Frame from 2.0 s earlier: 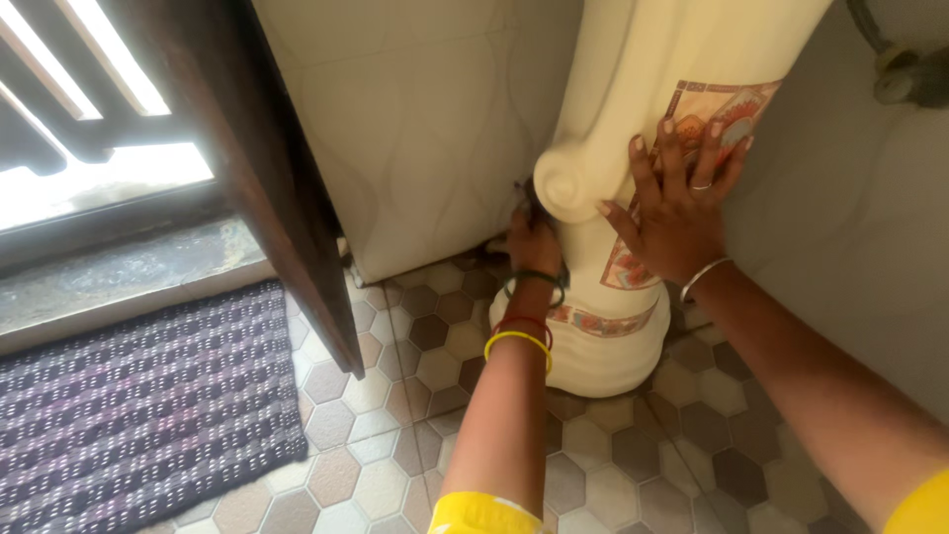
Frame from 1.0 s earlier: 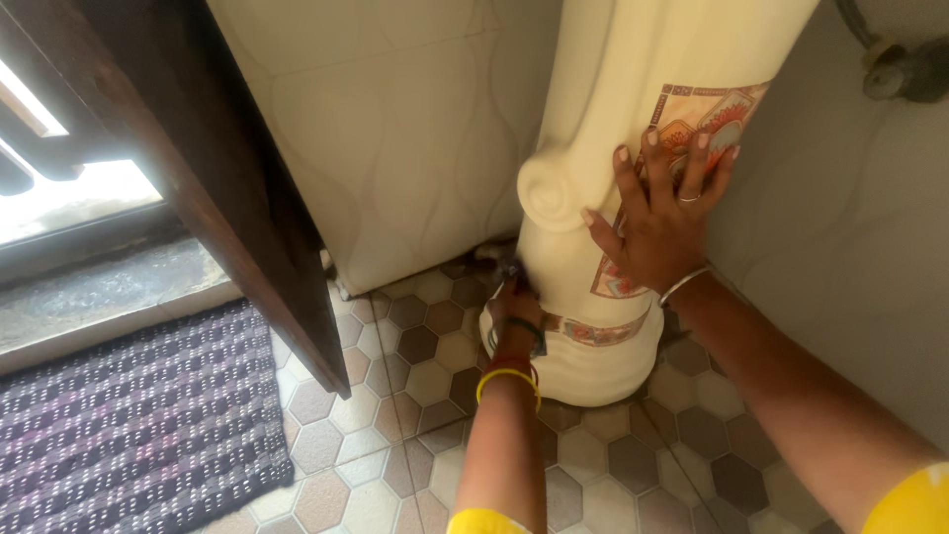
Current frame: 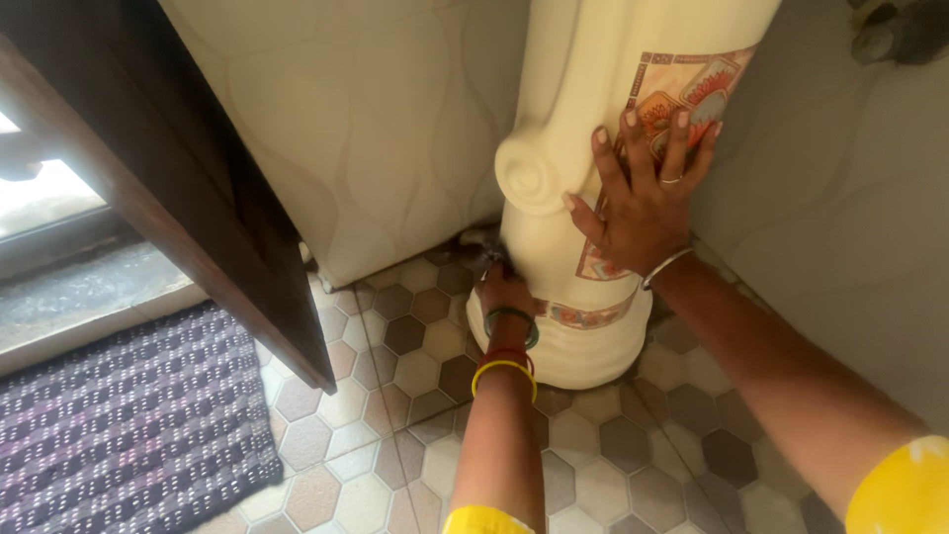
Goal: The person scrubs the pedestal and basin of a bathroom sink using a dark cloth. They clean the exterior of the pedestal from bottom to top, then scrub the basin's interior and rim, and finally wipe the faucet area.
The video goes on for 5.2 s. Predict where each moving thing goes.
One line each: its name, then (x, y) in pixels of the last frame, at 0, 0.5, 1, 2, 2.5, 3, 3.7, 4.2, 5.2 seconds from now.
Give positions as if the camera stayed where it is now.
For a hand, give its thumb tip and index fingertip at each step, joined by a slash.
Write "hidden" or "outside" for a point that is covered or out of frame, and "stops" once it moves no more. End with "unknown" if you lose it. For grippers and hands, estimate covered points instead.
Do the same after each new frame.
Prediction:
dark checkered cloth: (492, 258) (550, 301) (540, 290) (482, 240) (540, 286) (581, 331) (580, 330) (594, 340) (592, 311)
left hand: (534, 275)/(512, 260) (598, 311)/(585, 298) (593, 306)/(576, 296) (509, 266)/(494, 241) (586, 320)/(567, 291) (577, 335)/(579, 301) (565, 304)/(560, 298) (580, 312)/(587, 313) (524, 331)/(503, 332)
right hand: (575, 201)/(600, 133) (570, 205)/(592, 140) (601, 240)/(588, 194) (588, 308)/(561, 280) (600, 326)/(579, 302) (605, 358)/(595, 305) (614, 305)/(610, 294) (622, 337)/(606, 303) (627, 331)/(593, 308)

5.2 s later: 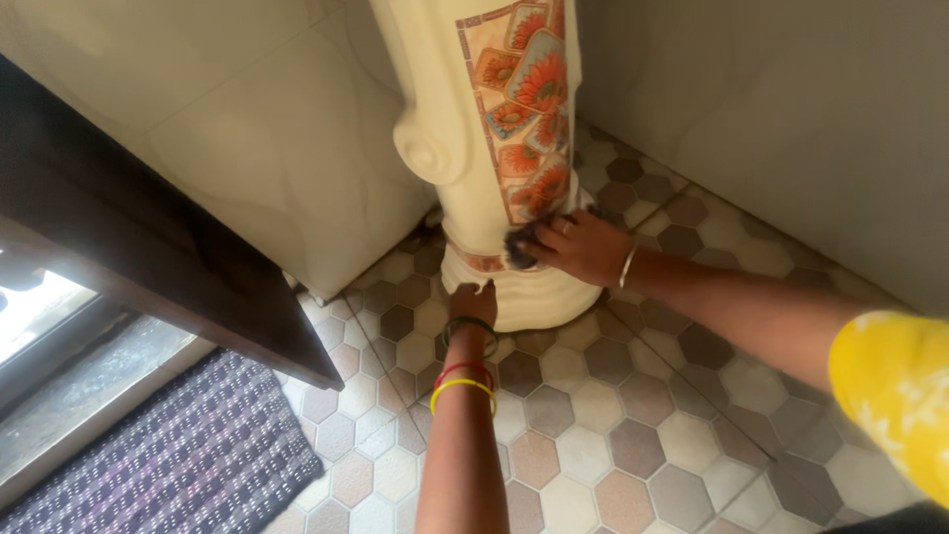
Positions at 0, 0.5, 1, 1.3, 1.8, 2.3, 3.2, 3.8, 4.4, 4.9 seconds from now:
dark checkered cloth: (522, 246) (525, 234) (565, 219) (626, 164) (561, 247) (578, 176) (508, 258) (492, 224) (515, 225) outside
left hand: (490, 281)/(475, 287) (494, 287)/(463, 250) (526, 281)/(475, 246) (527, 289)/(473, 256) (527, 280)/(468, 252) (522, 268)/(469, 240) (509, 283)/(453, 258) (500, 289)/(467, 244) (486, 260)/(443, 209) (447, 175)/(410, 101)
right hand: (555, 255)/(522, 243) (502, 263)/(476, 243) (588, 237)/(563, 224) (634, 167)/(627, 134) (560, 275)/(561, 230) (579, 204)/(577, 160) (548, 271)/(504, 246) (505, 255)/(486, 236) (540, 234)/(511, 220) outside

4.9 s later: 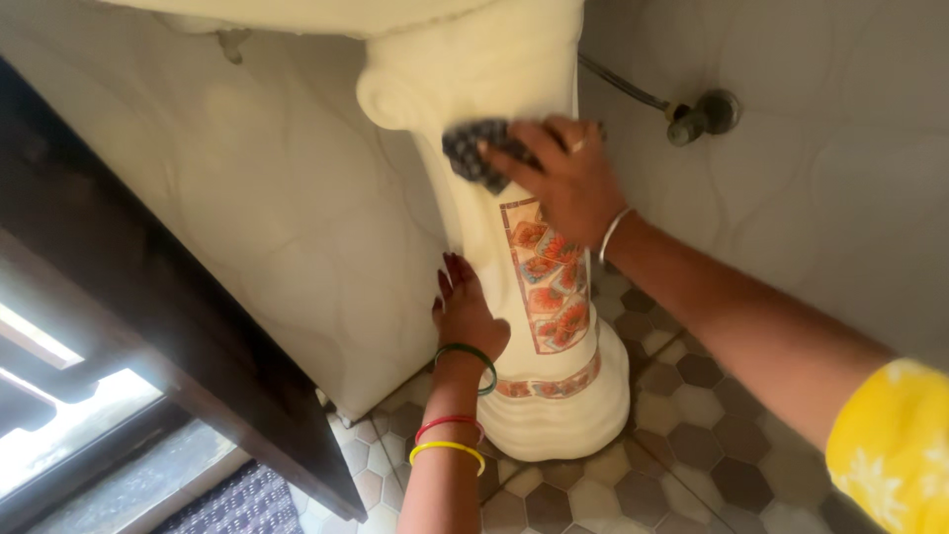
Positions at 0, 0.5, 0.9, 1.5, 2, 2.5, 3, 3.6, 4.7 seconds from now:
dark checkered cloth: (482, 153) (537, 330) (508, 233) (588, 198) (570, 286) (507, 182) (544, 346) (449, 186) (509, 308)
left hand: (489, 320)/(456, 255) (490, 331)/(460, 260) (476, 315)/(458, 243) (493, 305)/(453, 226) (493, 315)/(464, 233) (493, 331)/(468, 250) (479, 346)/(452, 271) (457, 340)/(409, 280) (470, 351)/(421, 321)
right hand: (536, 174)/(489, 153) (574, 342)/(535, 333) (546, 256)/(515, 228) (588, 245)/(583, 219) (578, 288)/(585, 259) (536, 231)/(511, 181) (572, 374)/(540, 340) (494, 210)/(442, 177) (541, 330)/(504, 305)

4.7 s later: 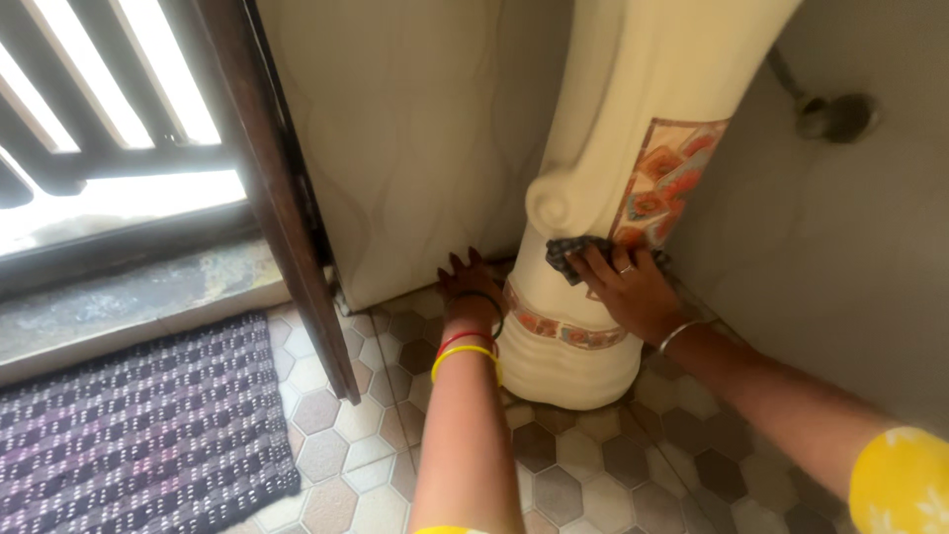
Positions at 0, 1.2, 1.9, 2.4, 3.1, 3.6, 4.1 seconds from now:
dark checkered cloth: (575, 255) (569, 341) (519, 325) (564, 352) (560, 316) (582, 322) (622, 191)
left hand: (506, 288)/(467, 244) (474, 297)/(438, 282) (467, 306)/(431, 288) (464, 305)/(430, 283) (469, 312)/(439, 282) (476, 309)/(449, 275) (526, 268)/(506, 216)
right hand: (596, 287)/(573, 250) (592, 368)/(568, 346) (522, 350)/(505, 331) (592, 379)/(557, 356) (576, 338)/(557, 316) (607, 346)/(580, 321) (651, 228)/(632, 189)

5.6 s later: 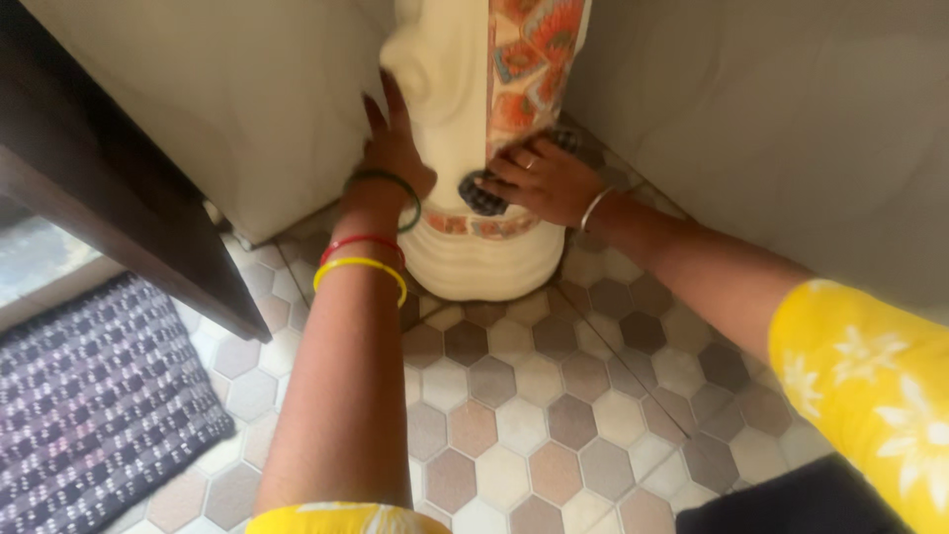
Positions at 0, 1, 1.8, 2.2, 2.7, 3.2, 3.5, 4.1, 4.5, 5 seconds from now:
dark checkered cloth: (488, 190) (533, 190) (538, 192) outside (499, 145) outside (499, 142) outside outside outside
left hand: (420, 173)/(383, 69) (414, 170)/(375, 97) (434, 140)/(396, 52) (449, 125)/(408, 52) (447, 128)/(412, 43) (447, 123)/(418, 27) (441, 131)/(426, 31) outside (488, 43)/outside (499, 68)/outside
right hand: (514, 188)/(477, 174) (540, 189)/(518, 181) (561, 193)/(529, 178) (615, 9)/outside (535, 164)/(488, 143) outside (523, 158)/(486, 133) outside (593, 10)/(591, 4) (533, 8)/outside

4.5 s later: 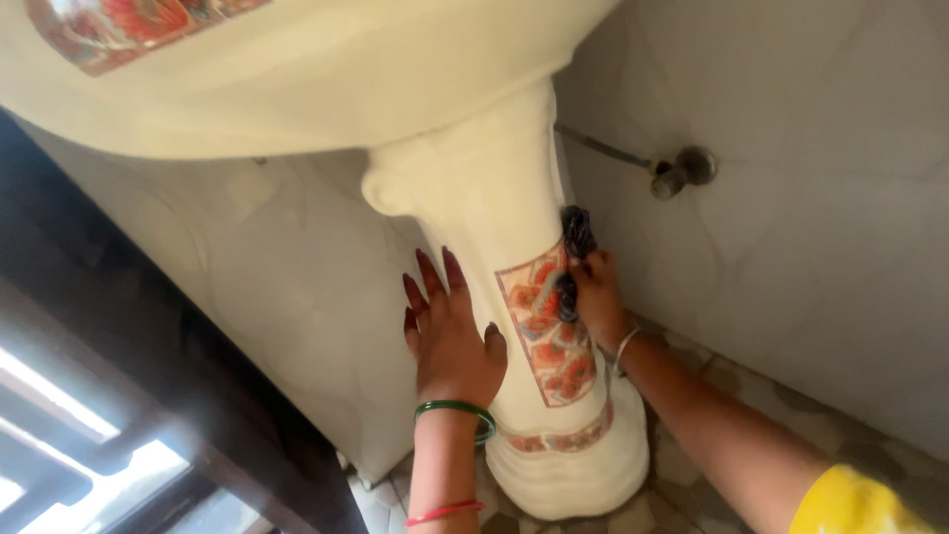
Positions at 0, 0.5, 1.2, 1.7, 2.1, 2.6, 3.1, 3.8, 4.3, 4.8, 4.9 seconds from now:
dark checkered cloth: (574, 249) (508, 253) (549, 213) (556, 255) (495, 208) (499, 341) (380, 199) (449, 254) (456, 311) (421, 267) (431, 292)
left hand: (491, 332)/(442, 256) (508, 342)/(469, 266) (520, 347)/(453, 282) (502, 353)/(452, 280) (480, 343)/(429, 282) (466, 338)/(407, 280) (452, 333)/(382, 281) (445, 338)/(376, 285) (447, 344)/(382, 288) stops
right hand: (575, 262)/(572, 257) (521, 291)/(514, 239) (549, 222)/(550, 228) (558, 245)/(558, 245) (513, 249)/(500, 199) (530, 354)/(480, 336) (422, 206)/(367, 179) (466, 292)/(444, 278) (477, 335)/(459, 324) (437, 294)/(421, 276) (449, 323)/(434, 304)

